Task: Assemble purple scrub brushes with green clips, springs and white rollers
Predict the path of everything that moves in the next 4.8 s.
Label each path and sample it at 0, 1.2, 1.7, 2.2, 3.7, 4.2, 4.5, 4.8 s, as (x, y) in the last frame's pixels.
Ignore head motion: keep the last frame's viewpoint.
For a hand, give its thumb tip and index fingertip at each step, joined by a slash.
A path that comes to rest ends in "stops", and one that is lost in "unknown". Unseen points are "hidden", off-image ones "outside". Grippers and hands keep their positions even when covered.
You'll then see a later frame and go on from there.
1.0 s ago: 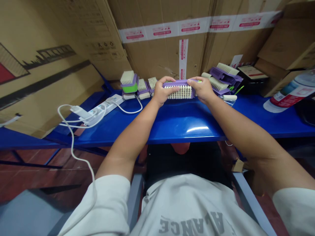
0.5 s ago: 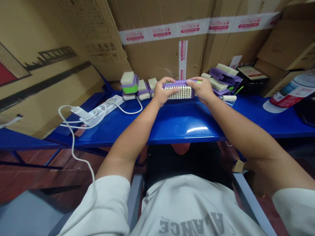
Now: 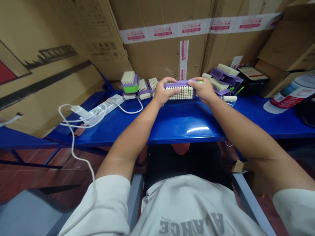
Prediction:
white roller: hidden hidden hidden hidden (205, 84) (204, 86) (198, 90) (198, 91)
left hand: (183, 92)/(174, 85) (184, 92)/(175, 84) (185, 91)/(175, 84) (184, 90)/(174, 79) (184, 99)/(184, 77) (181, 98)/(184, 77) stops
right hand: (183, 80)/(188, 83) (183, 80)/(188, 83) (184, 78)/(189, 81) (184, 75)/(190, 82) (205, 62)/(204, 79) (196, 77)/(202, 76) (184, 91)/(190, 84) (185, 90)/(190, 85)

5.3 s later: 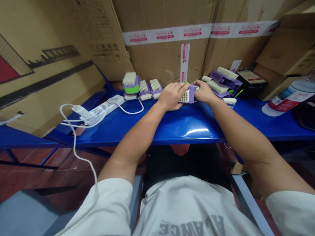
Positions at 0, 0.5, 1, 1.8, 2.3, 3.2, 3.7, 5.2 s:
purple scrub brush with green clip: (185, 95) (182, 91) (181, 89) (180, 90) (179, 90) (180, 90) (180, 90) (181, 93)
white roller: (197, 88) (197, 93) (197, 93) (198, 85) (194, 83) (192, 86) (192, 87) (191, 91)
left hand: (180, 103)/(189, 85) (178, 99)/(186, 81) (177, 98)/(183, 80) (176, 99)/(181, 80) (176, 99)/(180, 80) (176, 100)/(181, 80) (177, 100)/(182, 80) (176, 101)/(182, 83)
right hand: (183, 93)/(190, 88) (181, 91)/(189, 88) (181, 88)/(189, 87) (193, 83)/(198, 75) (188, 84)/(195, 77) (188, 88)/(194, 79) (186, 89)/(193, 80) (185, 88)/(189, 85)

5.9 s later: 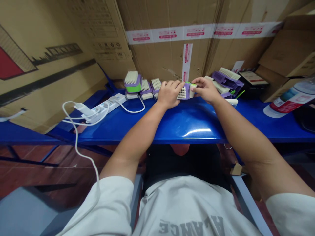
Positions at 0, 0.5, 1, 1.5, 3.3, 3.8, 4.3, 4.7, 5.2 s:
white roller: (192, 91) (194, 88) (193, 89) (194, 89) (196, 84) (201, 78) hidden hidden hidden
left hand: (177, 100)/(184, 83) (178, 98)/(183, 81) (179, 99)/(185, 82) (178, 99)/(185, 82) (180, 84)/(173, 74) (179, 83)/(177, 82) (183, 97)/(181, 86) (182, 100)/(180, 85) (185, 97)/(182, 87)
right hand: (188, 91)/(191, 85) (189, 86)/(188, 81) (187, 90)/(188, 82) (188, 92)/(187, 83) (186, 89)/(187, 85) (192, 83)/(193, 76) (200, 67)/(191, 82) (200, 68)/(189, 84) (200, 72)/(193, 85)

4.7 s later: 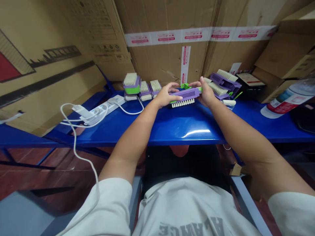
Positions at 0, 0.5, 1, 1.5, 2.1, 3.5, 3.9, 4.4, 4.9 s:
right hand: (198, 70)/(188, 85) (198, 74)/(192, 86) (200, 74)/(194, 85) stops

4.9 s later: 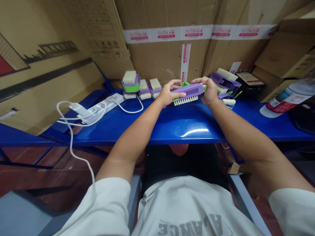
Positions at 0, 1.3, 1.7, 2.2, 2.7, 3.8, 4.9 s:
right hand: (200, 73)/(193, 83) (200, 72)/(194, 84) (200, 72)/(194, 84) (203, 70)/(192, 82) (203, 69)/(190, 77) (194, 72)/(188, 87) (187, 84)/(190, 90)

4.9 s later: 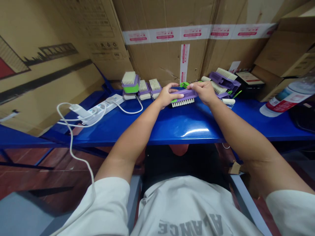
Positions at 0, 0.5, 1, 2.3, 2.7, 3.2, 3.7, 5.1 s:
purple scrub brush with green clip: (184, 97) (184, 97) (184, 97) (184, 96) (185, 95) (171, 76) (174, 76) (173, 77)
white roller: hidden hidden hidden hidden (201, 88) (176, 59) (180, 59) (180, 60)
clear plastic cover: hidden hidden hidden hidden hidden (179, 94) (179, 94) (180, 101)
left hand: (183, 97)/(179, 86) (182, 98)/(178, 86) (182, 97)/(179, 86) (182, 97)/(179, 86) (183, 95)/(178, 85) (165, 70)/(164, 76) (167, 70)/(167, 78) (166, 70)/(166, 78)
right hand: (186, 84)/(189, 90) (187, 85)/(188, 90) (187, 86)/(188, 91) (189, 78)/(187, 90) (199, 68)/(186, 83) (194, 71)/(184, 82) (181, 104)/(177, 92) (181, 105)/(178, 97)

